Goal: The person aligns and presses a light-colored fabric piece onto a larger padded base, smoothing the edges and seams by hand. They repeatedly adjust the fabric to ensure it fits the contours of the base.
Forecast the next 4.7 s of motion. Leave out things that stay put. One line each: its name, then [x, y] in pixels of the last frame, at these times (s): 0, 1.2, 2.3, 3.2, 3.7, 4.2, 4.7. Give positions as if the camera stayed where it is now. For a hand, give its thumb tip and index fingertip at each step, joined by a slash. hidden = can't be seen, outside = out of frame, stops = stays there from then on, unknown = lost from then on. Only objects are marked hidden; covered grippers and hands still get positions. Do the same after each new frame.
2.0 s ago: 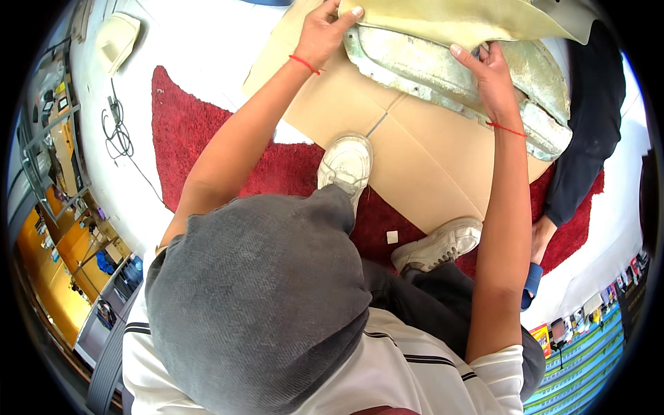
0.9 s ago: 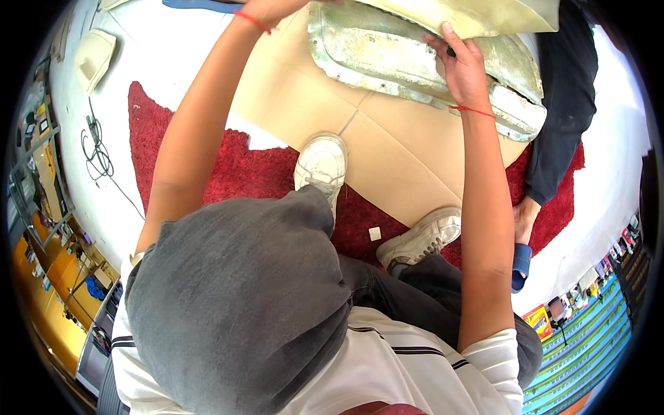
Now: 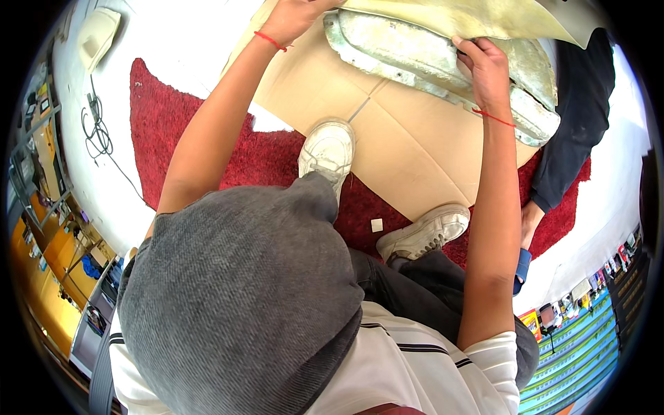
cream leather-like fabric cover: [467, 17] [462, 17] [468, 29] [479, 40] [484, 23] [470, 2] [471, 1]
left hand: outside [337, 6]/[337, 19] [432, 22]/[424, 21] [426, 66]/[438, 41] [429, 72]/[448, 49] [339, 9]/outside [335, 20]/[345, 9]
right hand: [457, 37]/[457, 44] [453, 40]/[454, 48] [491, 46]/[487, 36] [478, 50]/[475, 41] [489, 60]/[483, 54] [437, 79]/[446, 76] [485, 56]/[479, 44]

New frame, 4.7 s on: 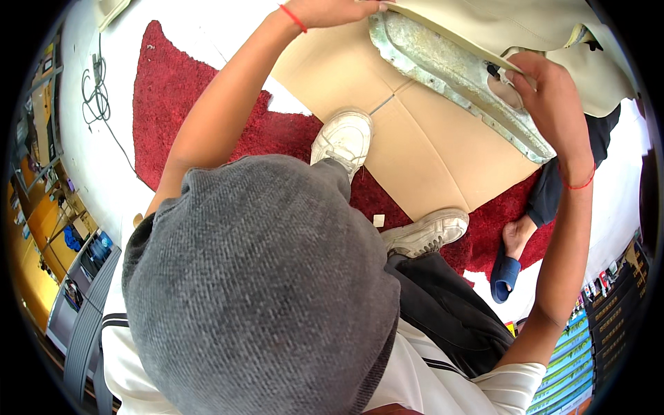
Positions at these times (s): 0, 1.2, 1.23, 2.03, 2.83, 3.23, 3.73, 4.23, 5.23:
cream leather-like fabric cover: [514, 27] [511, 62] [516, 70] [517, 125] [511, 121] [546, 93] [546, 84] [531, 77] [511, 12]
worn greenish padded base panel: [462, 79] [462, 79] [462, 79] [462, 79] [451, 98] [496, 90] [518, 102] [515, 105] [489, 58]
left hand: [385, 13]/[395, 5] [466, 90]/[502, 78] [467, 91]/[504, 79] [451, 87]/[499, 94] [455, 85]/[484, 77] [523, 60]/[504, 55] [513, 71]/[528, 67] [481, 79]/[519, 76] [465, 53]/[469, 72]
right hand: [515, 77]/[510, 65] [592, 119]/[579, 115] [587, 120]/[579, 121] [575, 177]/[559, 179] [455, 111]/[449, 101] [473, 91]/[467, 87] [485, 83]/[476, 72] [511, 102]/[497, 83] [543, 50]/[539, 40]

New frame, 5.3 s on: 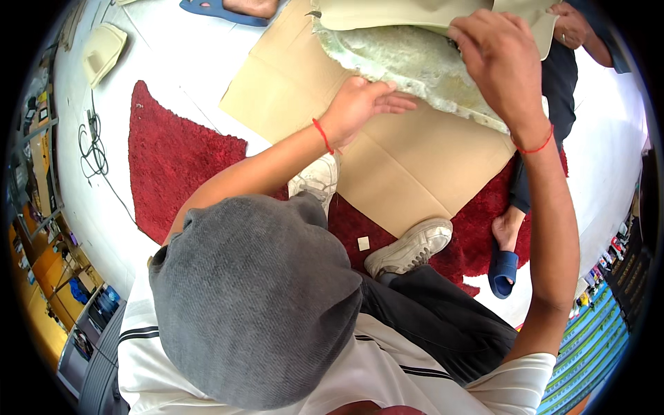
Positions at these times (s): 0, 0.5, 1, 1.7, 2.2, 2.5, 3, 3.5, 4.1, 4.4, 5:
cream leather-like fabric cover: [425, 12] [432, 55] [440, 54] [437, 23] [438, 35] [436, 42] [426, 21] [432, 19] [418, 16] [407, 17] [417, 21]
worn greenish padded base panel: [420, 68] [402, 92] [405, 88] [426, 72] [417, 83] [420, 67] stops
left hand: [391, 79]/[399, 94] [370, 71]/[396, 89] [381, 66]/[395, 79] [380, 84]/[389, 95] [361, 38]/[384, 62] [366, 31]/[371, 37] [343, 15]/[335, 8] [347, 21]/[347, 22] [340, 9]/[340, 24] [342, 23]/[341, 28] [332, 27]/[333, 27]
right hand: [461, 41]/[461, 36] [426, 105]/[418, 90] [431, 103]/[419, 82] [464, 28]/[466, 31] [441, 85]/[443, 88] [411, 152]/[424, 138] [443, 25]/[460, 46] [437, 34]/[438, 39] [431, 19]/[441, 31] [428, 7]/[432, 20] [437, 30]/[435, 42]

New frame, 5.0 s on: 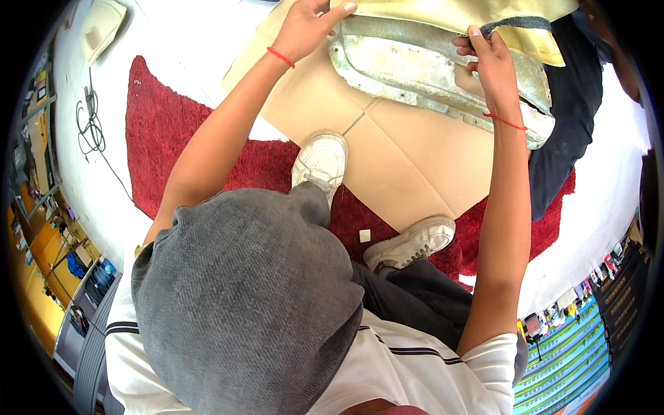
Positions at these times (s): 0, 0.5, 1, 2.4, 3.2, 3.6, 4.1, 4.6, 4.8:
cream leather-like fabric cover: [451, 13] [449, 34] [442, 38] [446, 42] [452, 53] [462, 77] [470, 66] [513, 16] [511, 13]
worn greenish padded base panel: [438, 71] [438, 71] [438, 71] [438, 71] [438, 71] [438, 71] [425, 96] [462, 54] [462, 56]
left hand: [355, 7]/[355, 7] [339, 33]/[337, 31] [338, 35]/[335, 36] [339, 47]/[330, 37] [379, 72]/[403, 60] [373, 80]/[380, 61] [386, 75]/[395, 81] [426, 37]/[436, 42] [426, 41]/[433, 48]
right hand: [472, 27]/[466, 38] [464, 52]/[461, 59] [458, 52]/[465, 72] [453, 58]/[458, 68] [435, 126]/[460, 136] [479, 92]/[466, 99] [439, 139]/[456, 102] [494, 58]/[490, 45] [515, 50]/[514, 53]

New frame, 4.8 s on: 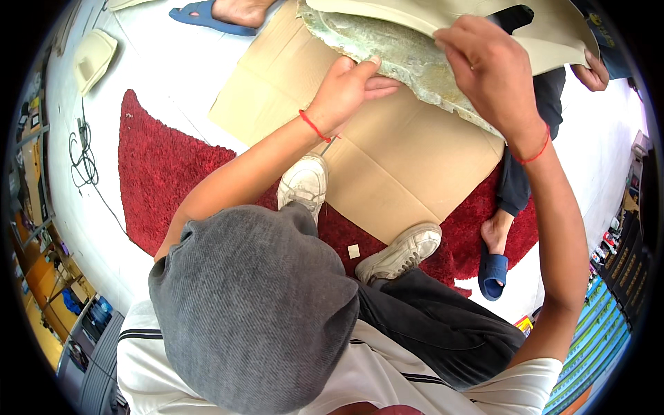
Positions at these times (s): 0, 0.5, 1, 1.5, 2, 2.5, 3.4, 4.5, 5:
cream leather-like fabric cover: [446, 15] [445, 35] [453, 29] [458, 35] [445, 32] [438, 20] [423, 17] [443, 67] [442, 63]
worn greenish padded base panel: [415, 64] [410, 69] [429, 79] [431, 87] [409, 92] [416, 103] [371, 76] [393, 95] [388, 89]
left hand: [380, 57]/[389, 63] [379, 47]/[394, 59] [363, 59]/[375, 68] [363, 57]/[374, 66] [361, 68]/[372, 73] [368, 76]/[379, 79] [356, 54]/[377, 58] [359, 66]/[379, 63] [361, 61]/[376, 60]
right hand: [455, 46]/[455, 49] [436, 91]/[434, 87] [500, 71]/[492, 65] [519, 78]/[506, 63] [430, 100]/[439, 66] [399, 112]/[416, 49] [380, 60]/[374, 54] [419, 116]/[413, 100] [413, 116]/[409, 101]

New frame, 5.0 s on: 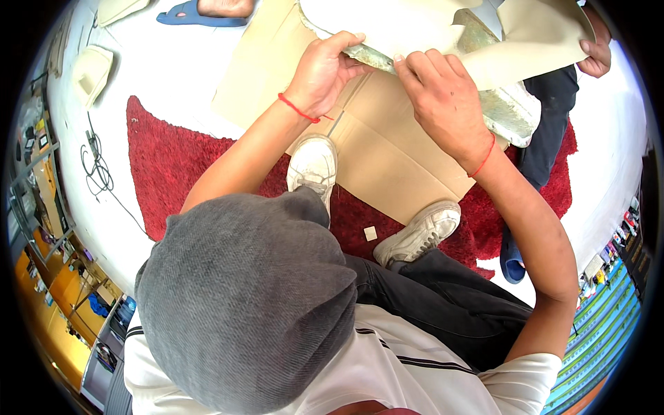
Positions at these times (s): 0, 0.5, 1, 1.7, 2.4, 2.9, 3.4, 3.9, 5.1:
cream leather-like fabric cover: [441, 27] [441, 22] [440, 13] [437, 7] [419, 9] [429, 4] [427, 6] [398, 10] outside
worn greenish padded base panel: [386, 60] [374, 51] [368, 51] [400, 61] [397, 71] [405, 72] stops
left hand: [354, 34]/[371, 32] [349, 27]/[366, 26] [347, 33]/[364, 30] [357, 26]/[370, 30] [343, 61]/[348, 67] [326, 32]/[314, 12] [334, 9]/[324, 10] outside/[314, 5] [330, 8]/[325, 20]
right hand: [417, 86]/[410, 71] [412, 79]/[394, 57] [406, 75]/[385, 56] [422, 57]/[417, 41] [419, 55]/[416, 20] [455, 35]/[447, 26] [455, 8]/outside [434, 76]/[424, 73] [426, 68]/[403, 29]

